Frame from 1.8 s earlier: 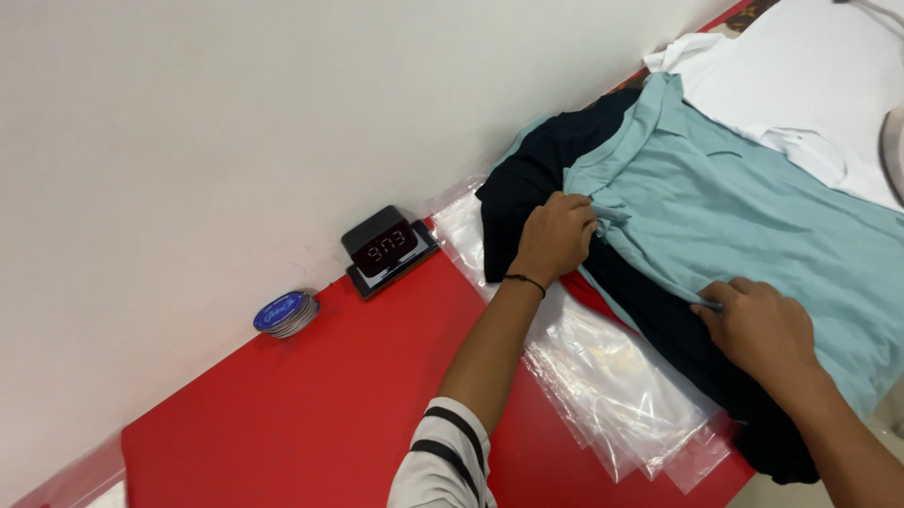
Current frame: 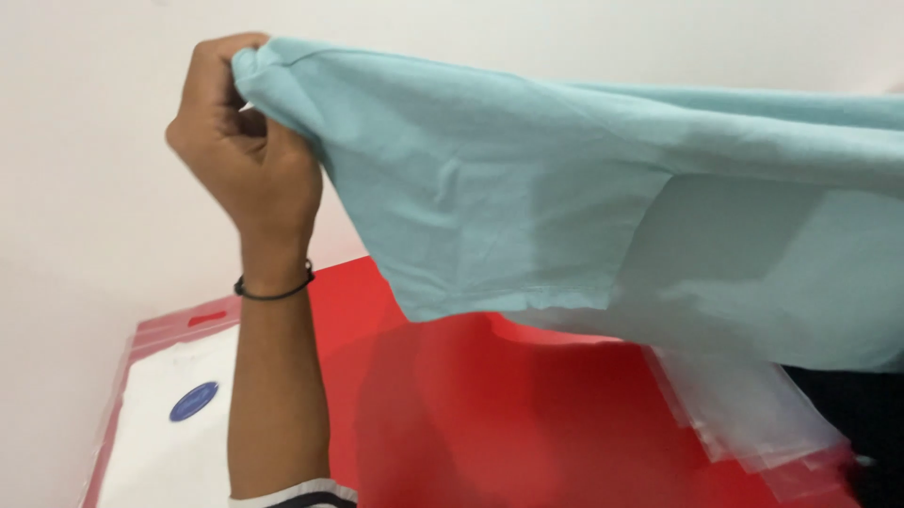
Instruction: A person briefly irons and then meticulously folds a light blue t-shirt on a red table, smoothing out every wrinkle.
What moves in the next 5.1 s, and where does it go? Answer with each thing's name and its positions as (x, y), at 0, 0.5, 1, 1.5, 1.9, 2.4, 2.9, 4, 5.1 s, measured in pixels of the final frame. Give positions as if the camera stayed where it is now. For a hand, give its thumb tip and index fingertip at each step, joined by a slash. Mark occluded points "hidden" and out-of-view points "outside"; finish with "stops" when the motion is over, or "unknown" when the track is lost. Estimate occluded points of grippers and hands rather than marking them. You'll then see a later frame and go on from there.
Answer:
light blue t-shirt: (664, 212) (503, 229) (498, 293) (511, 362) (517, 357) (519, 356) (520, 354) (511, 339) (488, 334)
left hand: (270, 89)/(285, 63) (118, 111)/(134, 107) (116, 333)/(149, 300) (303, 360)/(321, 339) (356, 268)/(348, 252) (381, 281)/(367, 256) (376, 287)/(363, 269) (399, 282)/(391, 261) (399, 283)/(380, 262)

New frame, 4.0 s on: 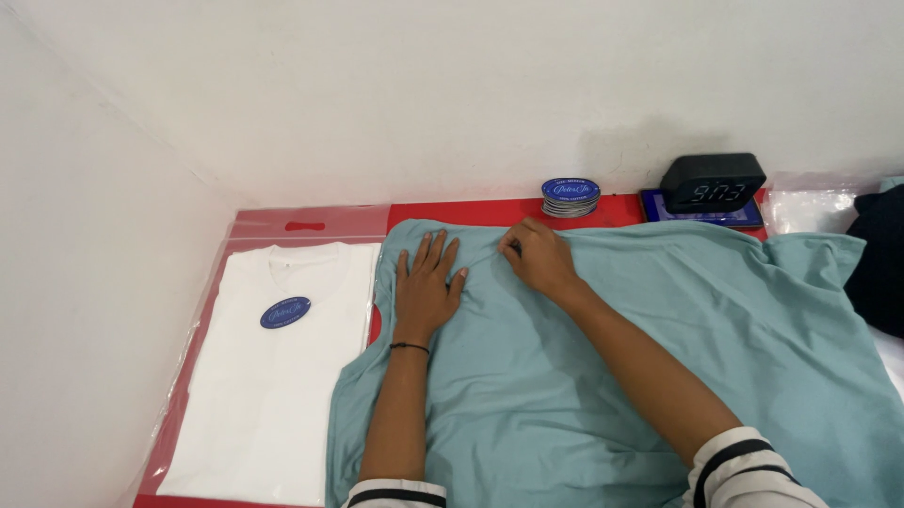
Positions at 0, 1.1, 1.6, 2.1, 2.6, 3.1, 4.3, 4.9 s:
right hand: (505, 249)/(506, 246) (488, 315)/(484, 312) (458, 347)/(462, 343) (560, 264)/(560, 260) (630, 175)/(641, 167) (574, 347)/(571, 336) (577, 351)/(578, 341) (591, 337)/(595, 335)

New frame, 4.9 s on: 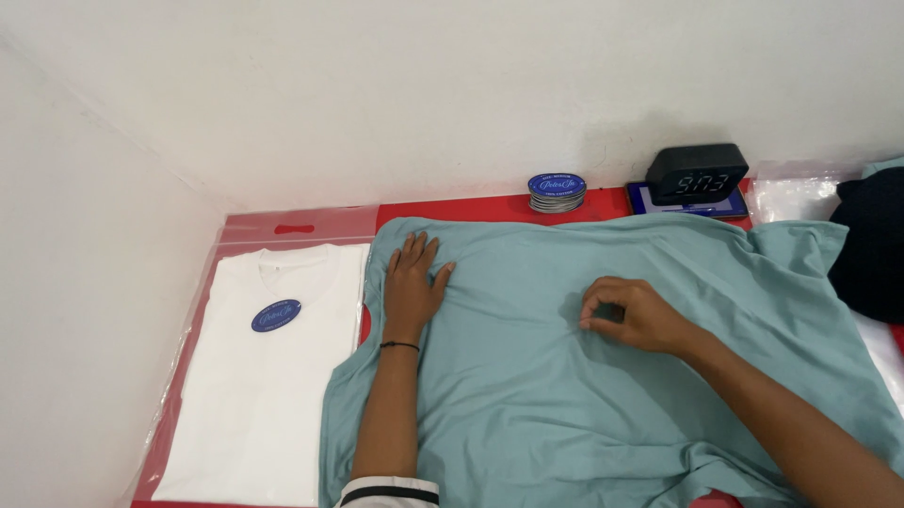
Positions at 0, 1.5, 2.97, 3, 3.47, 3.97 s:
light blue t-shirt: (585, 356) (585, 356) (607, 352) (606, 349) (602, 329) (602, 329)
left hand: (454, 262)/(437, 239) (451, 281)/(448, 244) (438, 357)/(426, 304) (438, 352)/(427, 300) (402, 342)/(409, 326) (355, 416)/(359, 389)
right hand: (584, 325)/(588, 323) (721, 353)/(736, 320) (751, 458)/(758, 365) (749, 453)/(757, 359) (775, 448)/(774, 389) (877, 455)/(867, 426)

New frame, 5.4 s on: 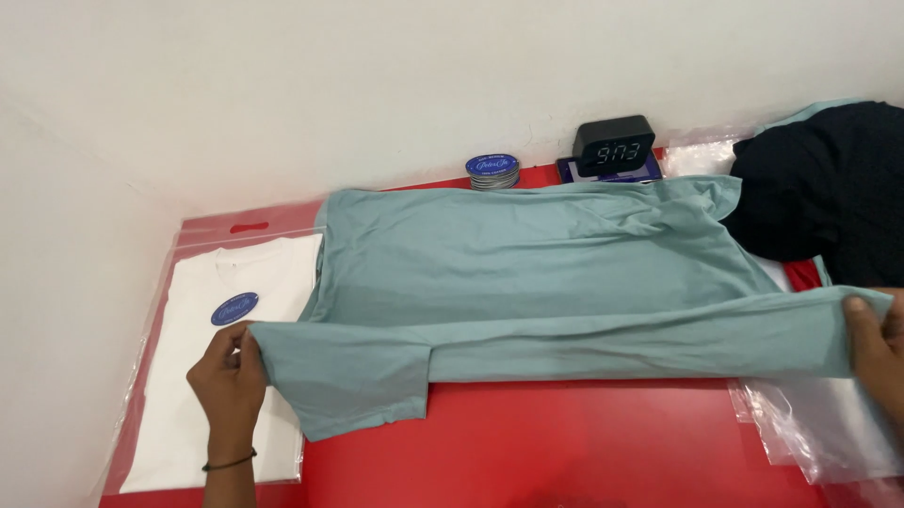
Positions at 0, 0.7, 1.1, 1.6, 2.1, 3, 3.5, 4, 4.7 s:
left hand: (247, 336)/(257, 327) (303, 311)/(295, 327) (302, 325)/(294, 325) (294, 321)/(288, 325) (298, 324)/(290, 327) (299, 322)/(292, 325) (298, 319)/(291, 319) (293, 338)/(285, 339) (393, 339)/(370, 292)
right hand: (841, 296)/(852, 293) (773, 290)/(798, 308) (771, 287)/(800, 296) (774, 295)/(803, 319) (756, 225)/(764, 233) (707, 190)/(718, 168) (716, 341)/(724, 285) (702, 343)/(737, 283) (558, 371)/(550, 312)

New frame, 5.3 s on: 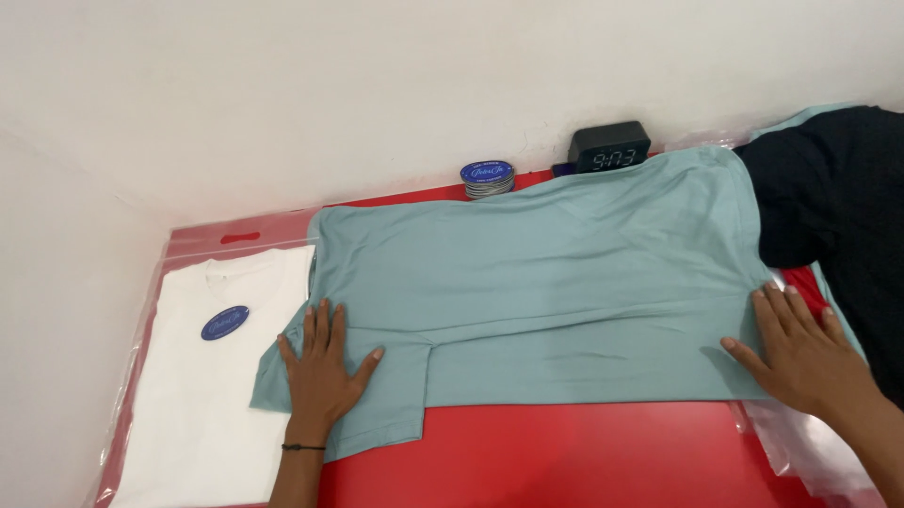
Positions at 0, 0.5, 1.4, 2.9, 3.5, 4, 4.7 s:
left hand: (381, 351)/(340, 305) (387, 361)/(372, 317) (361, 373)/(335, 331) (307, 399)/(316, 356) (336, 322)/(330, 309) (342, 264)/(338, 262) (340, 355)/(321, 331)
right hand: (725, 345)/(756, 289) (550, 373)/(530, 322) (716, 340)/(737, 286) (421, 287)/(420, 289) (429, 319)/(416, 295) (437, 356)/(423, 327) (443, 368)/(428, 329)

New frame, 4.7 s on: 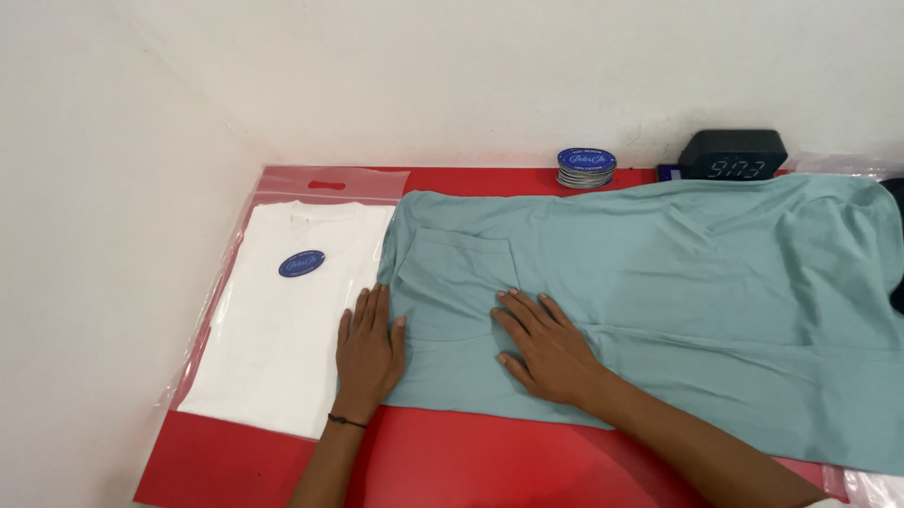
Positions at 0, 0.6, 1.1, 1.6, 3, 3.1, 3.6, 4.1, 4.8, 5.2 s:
left hand: (401, 317)/(385, 291) (386, 270)/(386, 269) (377, 277)/(378, 258) (421, 294)/(406, 259) (439, 337)/(424, 287) (440, 337)/(411, 284) (440, 339)/(417, 288) (444, 337)/(412, 286) (438, 338)/(409, 284) (429, 314)/(414, 282)
right hand: (499, 352)/(491, 310) (499, 352)/(493, 312) (495, 351)/(492, 309) (525, 334)/(532, 280) (865, 371)/outside (843, 373)/(871, 318) (796, 378)/(824, 318) (572, 380)/(580, 308) (751, 383)/(760, 318) (752, 335)/(778, 282)

